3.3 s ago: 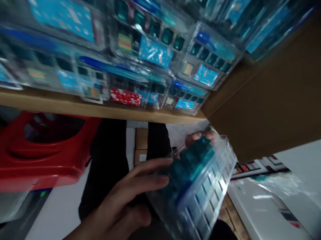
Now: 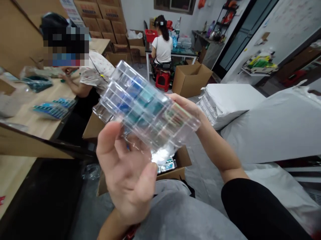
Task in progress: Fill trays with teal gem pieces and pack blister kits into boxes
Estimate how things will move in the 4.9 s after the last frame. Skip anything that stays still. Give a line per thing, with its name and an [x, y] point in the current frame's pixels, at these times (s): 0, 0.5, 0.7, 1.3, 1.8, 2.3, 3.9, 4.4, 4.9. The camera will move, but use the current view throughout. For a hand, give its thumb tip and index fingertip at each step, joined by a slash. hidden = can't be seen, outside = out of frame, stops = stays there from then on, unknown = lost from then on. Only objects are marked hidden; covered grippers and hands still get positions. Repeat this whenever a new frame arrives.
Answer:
clear blister kit with blue pen and red packet: [150, 107] [136, 116] [134, 104] [135, 120] [148, 155] [147, 169] outside outside hidden
clear blister kit with blue pen and red packet: [138, 117] [128, 118] [125, 119] [127, 130] hidden hidden hidden hidden hidden
clear blister tray with pen, eraser and red packet: [128, 127] [127, 129] [126, 129] hidden hidden hidden hidden hidden outside
clear insert with five teal gems: hidden hidden hidden hidden [146, 150] [147, 167] outside outside hidden
left hand: [156, 159]/[113, 121] [105, 129]/[102, 124] [86, 127]/[82, 120] [100, 141]/[89, 131] [124, 169]/[121, 154] [121, 182]/[122, 167] unknown
right hand: [162, 94]/[171, 93] [145, 102]/[147, 107] unknown

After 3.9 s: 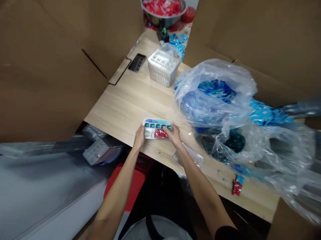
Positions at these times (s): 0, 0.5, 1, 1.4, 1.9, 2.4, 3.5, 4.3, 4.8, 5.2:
clear blister kit with blue pen and red packet: [157, 129] [163, 130] [139, 106] [139, 106] [140, 106] [140, 106] [140, 106] [141, 105] [142, 103] [142, 100]
clear blister tray with pen, eraser and red packet: hidden hidden [160, 131] [160, 131] [163, 130] [164, 127] [160, 125] [157, 123] stops
clear insert with five teal gems: hidden hidden [158, 127] [158, 127] [163, 128] [163, 125] [159, 145] stops
clear insert with five teal gems: [157, 126] [163, 128] [139, 104] [140, 104] [140, 103] [140, 103] [140, 103] [140, 103] [142, 101] [142, 98]
left hand: [144, 124]/[147, 124] [151, 126]/[150, 127] [132, 104]/[132, 108] unknown
right hand: [164, 127]/[167, 127] [171, 128]/[171, 125] [150, 104]/[150, 108] [152, 114]/[154, 107] [170, 130]/[172, 128] [172, 129]/[173, 127] [168, 147]/[171, 146] [151, 109]/[151, 108] [149, 102]/[150, 102] [151, 99]/[153, 98]

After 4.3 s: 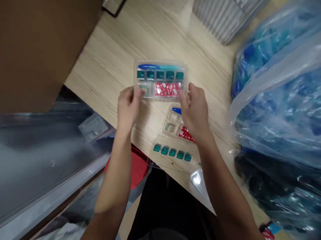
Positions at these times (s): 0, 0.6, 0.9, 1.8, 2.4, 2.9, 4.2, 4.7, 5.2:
clear blister kit with blue pen and red packet: [160, 80] [163, 76] [166, 69] [161, 77] [158, 68] [159, 71] [174, 71] [192, 27] hidden
clear insert with five teal gems: [160, 75] [162, 71] [165, 65] [160, 71] [156, 61] [184, 48] [131, 24] hidden hidden
right hand: [179, 95]/[179, 92] [179, 78]/[180, 78] [186, 71]/[190, 71] [180, 80]/[182, 75] [188, 82]/[195, 77] [215, 74]/[228, 81] [195, 69]/[202, 69] unknown

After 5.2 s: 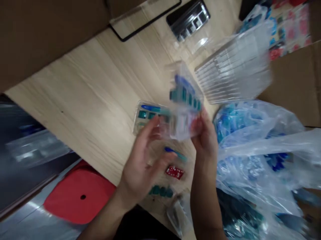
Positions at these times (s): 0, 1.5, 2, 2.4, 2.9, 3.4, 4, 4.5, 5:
clear blister kit with blue pen and red packet: [150, 119] [191, 143] [144, 116] stops
clear blister tray with pen, eraser and red packet: [173, 164] [173, 164] [173, 164] [171, 164] [173, 156] [175, 157] [184, 183] [210, 225] [198, 192]
left hand: [167, 151]/[156, 119] [175, 190]/[171, 157] [124, 132]/[116, 119] [155, 170]/[156, 158] [156, 169]/[157, 157] [162, 168]/[161, 162] [176, 230]/[165, 221] outside outside/[193, 237]

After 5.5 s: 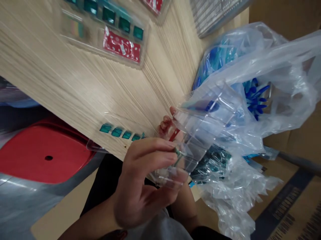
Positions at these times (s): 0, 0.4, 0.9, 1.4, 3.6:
clear blister tray with pen, eraser and red packet: [193, 133] [153, 106] [150, 103] [150, 103] hidden
left hand: [182, 173]/[197, 153] [124, 130]/[104, 105] [102, 130]/[100, 118] [125, 165]/[125, 159] [73, 219]/[76, 216]
right hand: [179, 116]/[166, 111] [169, 123]/[179, 112] [163, 121]/[172, 110] [169, 189]/[169, 178] [55, 224]/[59, 218]

